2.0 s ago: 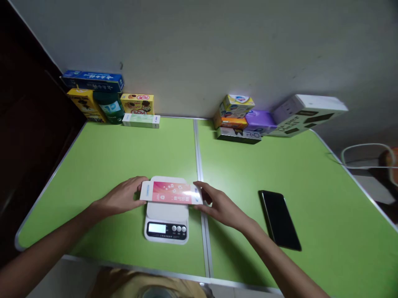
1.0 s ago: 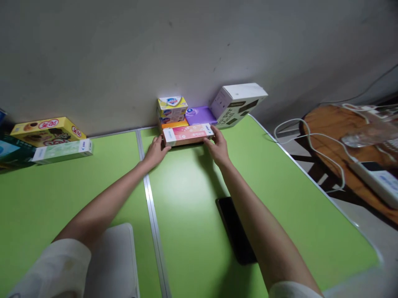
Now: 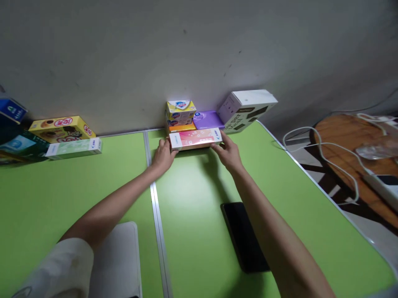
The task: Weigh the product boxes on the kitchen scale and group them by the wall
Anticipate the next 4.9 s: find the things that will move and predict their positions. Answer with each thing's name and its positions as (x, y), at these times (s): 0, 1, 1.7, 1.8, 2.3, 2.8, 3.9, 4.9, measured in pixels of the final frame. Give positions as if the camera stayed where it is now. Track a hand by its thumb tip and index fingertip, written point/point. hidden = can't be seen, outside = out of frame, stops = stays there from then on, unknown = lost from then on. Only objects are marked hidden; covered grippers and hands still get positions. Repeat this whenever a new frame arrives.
pink and white flat box: (196, 139) (197, 160) (195, 154) (194, 150) stops
pale green and white flat box: (74, 148) (74, 148) (74, 148) (74, 148) (74, 148) (74, 148) (74, 148) (87, 218)
left hand: (175, 151)/(171, 140) (185, 157)/(176, 145) (176, 157)/(173, 150) (175, 152)/(174, 146) (176, 150)/(174, 144) (176, 149)/(173, 140) (108, 188)/(111, 173) (55, 264)/(45, 232)
right hand: (211, 143)/(215, 129) (222, 154)/(212, 139) (208, 154)/(214, 136) (207, 150)/(213, 131) (205, 147)/(208, 137) (204, 145)/(207, 138) (116, 184)/(113, 179) (121, 230)/(119, 203)

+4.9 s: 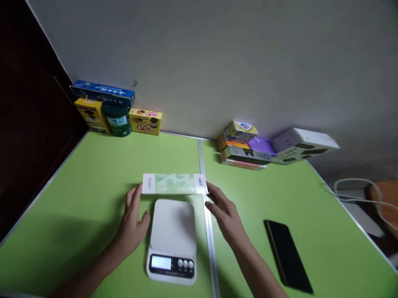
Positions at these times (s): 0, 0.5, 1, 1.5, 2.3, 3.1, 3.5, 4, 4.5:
pale green and white flat box: (174, 184) (177, 227) (176, 227) (176, 227) (245, 195) (252, 169) (252, 169) stops
left hand: (144, 209)/(142, 183) (141, 257)/(143, 225) (122, 241)/(121, 214) (137, 238)/(132, 209) (220, 202)/(220, 187) (234, 173)/(232, 161) (235, 172)/(231, 160) (219, 202)/(221, 191) (152, 136)/(155, 120)
right hand: (206, 201)/(201, 182) (211, 256)/(208, 228) (233, 252)/(229, 233) (221, 247)/(217, 229) (271, 209)/(265, 192) (268, 180)/(264, 168) (265, 180)/(263, 168) (228, 196)/(219, 196) (166, 143)/(161, 131)

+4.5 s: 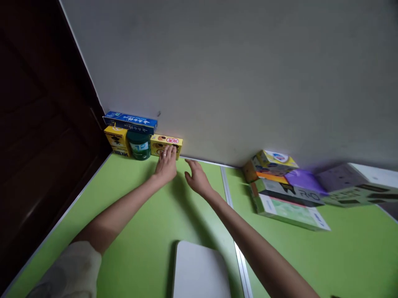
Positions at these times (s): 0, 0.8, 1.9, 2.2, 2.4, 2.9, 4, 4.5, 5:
yellow cream puff snack box: (166, 146) (186, 161) (212, 281) (212, 281) (209, 277) (207, 278) (381, 219) (355, 202) (349, 205)
left hand: (172, 164)/(177, 148) (171, 162)/(178, 150) (157, 288)/(166, 239) (158, 284)/(168, 240) (161, 286)/(172, 242) (181, 295)/(184, 259) (381, 241)/(369, 213) (376, 238)/(348, 199) (394, 258)/(371, 217)
right hand: (187, 172)/(182, 159) (197, 166)/(196, 162) outside/(272, 286) outside/(255, 276) outside/(251, 278) outside/(242, 281) outside (381, 211)/(383, 206) outside/(392, 224)

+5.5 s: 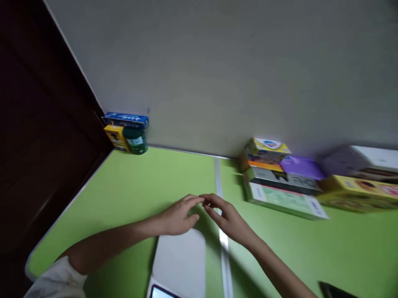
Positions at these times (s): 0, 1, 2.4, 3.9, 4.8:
long blue toothpaste box: (126, 120) (150, 138) (178, 242) (176, 238) (334, 168)
left hand: (198, 215)/(206, 198) (128, 149)/(121, 139) (133, 258)/(131, 235) (137, 252)/(135, 226) unknown
right hand: (204, 205)/(197, 199) (167, 137)/(171, 142) (236, 265)/(226, 257) (223, 286)/(220, 263) outside

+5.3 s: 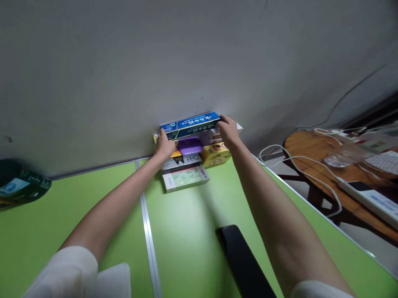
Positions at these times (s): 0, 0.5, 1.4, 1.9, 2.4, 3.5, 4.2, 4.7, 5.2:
dark green lidded jar: (21, 184) (21, 184) (21, 184) (32, 188) (53, 296) outside (235, 220) (234, 171) (228, 166)
right hand: (217, 125)/(217, 124) (195, 155)/(186, 148) (36, 203)/(37, 185) (19, 205)/(37, 178) outside/(66, 256) outside/(96, 291) (219, 247)/(230, 216) (227, 182)/(241, 167) (224, 183)/(235, 170)

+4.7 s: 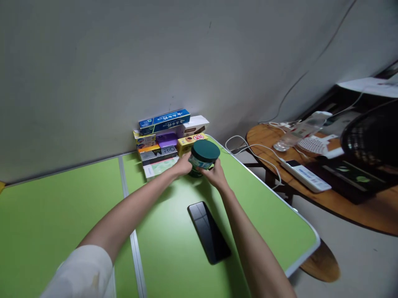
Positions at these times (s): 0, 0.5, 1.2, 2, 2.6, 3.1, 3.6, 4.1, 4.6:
dark green lidded jar: (203, 158) (198, 154) stops
yellow carton with round white logo: outside outside outside outside (31, 240) (68, 283) (61, 287) (63, 288) (124, 240)
left hand: (194, 167)/(198, 150) (189, 168)/(192, 150) (66, 235)/(80, 211) outside outside/(4, 266) outside outside outside outside/(97, 276)
right hand: (196, 167)/(208, 155) (194, 167)/(203, 157) (51, 241)/(50, 236) outside (32, 296)/(15, 254) outside/(73, 284) outside/(109, 268) outside/(85, 278) outside/(137, 241)

